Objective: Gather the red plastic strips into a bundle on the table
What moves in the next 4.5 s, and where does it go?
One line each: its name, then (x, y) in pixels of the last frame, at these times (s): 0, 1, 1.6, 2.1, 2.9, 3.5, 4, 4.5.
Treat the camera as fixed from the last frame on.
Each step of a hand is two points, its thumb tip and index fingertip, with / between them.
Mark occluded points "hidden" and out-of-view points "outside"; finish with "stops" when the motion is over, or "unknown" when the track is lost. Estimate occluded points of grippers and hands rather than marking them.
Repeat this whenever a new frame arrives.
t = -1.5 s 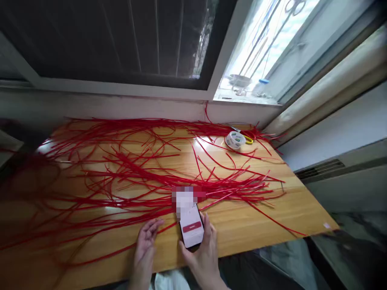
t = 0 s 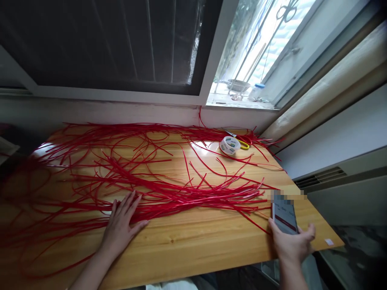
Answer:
black smartphone: (284, 216) (284, 217) (284, 217) (284, 217) (271, 204) (278, 208) stops
bundle of red plastic strips: (166, 201) (156, 173) (139, 164) (113, 180) (92, 154) (109, 155) (122, 155) (150, 146)
left hand: (144, 218)/(142, 195) (137, 175)/(132, 165) (143, 191)/(147, 185) (99, 157)/(100, 167) (95, 134)/(95, 143) unknown
right hand: (268, 217)/(314, 223) (184, 178)/(185, 172) (151, 171)/(154, 166) (158, 194)/(161, 190) (250, 205)/(286, 203) (271, 213)/(314, 217) (160, 206)/(161, 183) (136, 182)/(147, 159)

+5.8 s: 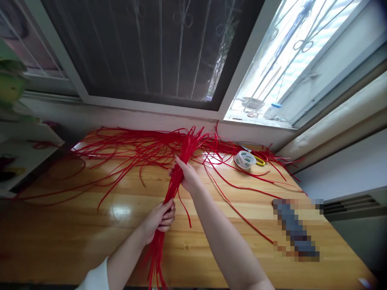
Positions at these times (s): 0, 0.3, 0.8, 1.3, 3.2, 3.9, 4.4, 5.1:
bundle of red plastic strips: (178, 173) (174, 171) (170, 174) (142, 160) (124, 163) (166, 152) (134, 154) (154, 175)
single red plastic strip: hidden hidden hidden hidden hidden (163, 257) (220, 230) (207, 216)
left hand: (175, 199)/(172, 209) (172, 196)/(171, 206) (166, 197)/(166, 208) (143, 173)/(142, 187) (118, 183)/(117, 193) (172, 139)/(175, 152) (138, 143)/(141, 154) (165, 194)/(166, 201)
right hand: (176, 158)/(177, 162) (169, 180)/(168, 181) (176, 177)/(174, 182) (183, 175)/(185, 175) (184, 134)/(189, 138) (164, 231)/(157, 214) (215, 205)/(215, 211) (217, 183)/(218, 170)

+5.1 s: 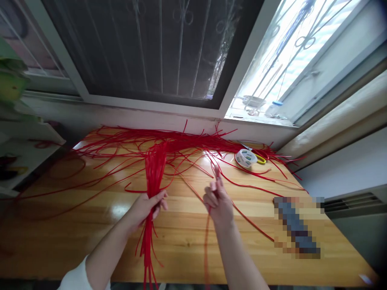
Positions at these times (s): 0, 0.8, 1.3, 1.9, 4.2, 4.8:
bundle of red plastic strips: (155, 173) (163, 186) (115, 176) (177, 162) (178, 160) (179, 181)
single red plastic strip: (208, 213) (191, 185) (228, 134) hidden hidden hidden
left hand: (166, 192)/(167, 199) (161, 219)/(152, 233) (121, 199)/(118, 204) (187, 188)/(180, 192) (182, 198)/(177, 201) (184, 261)/(182, 250)
right hand: (218, 181)/(219, 168) (214, 153)/(216, 151) (240, 117)/(233, 120) (163, 169)/(161, 187) (169, 167)/(169, 170) (175, 186)/(173, 196)

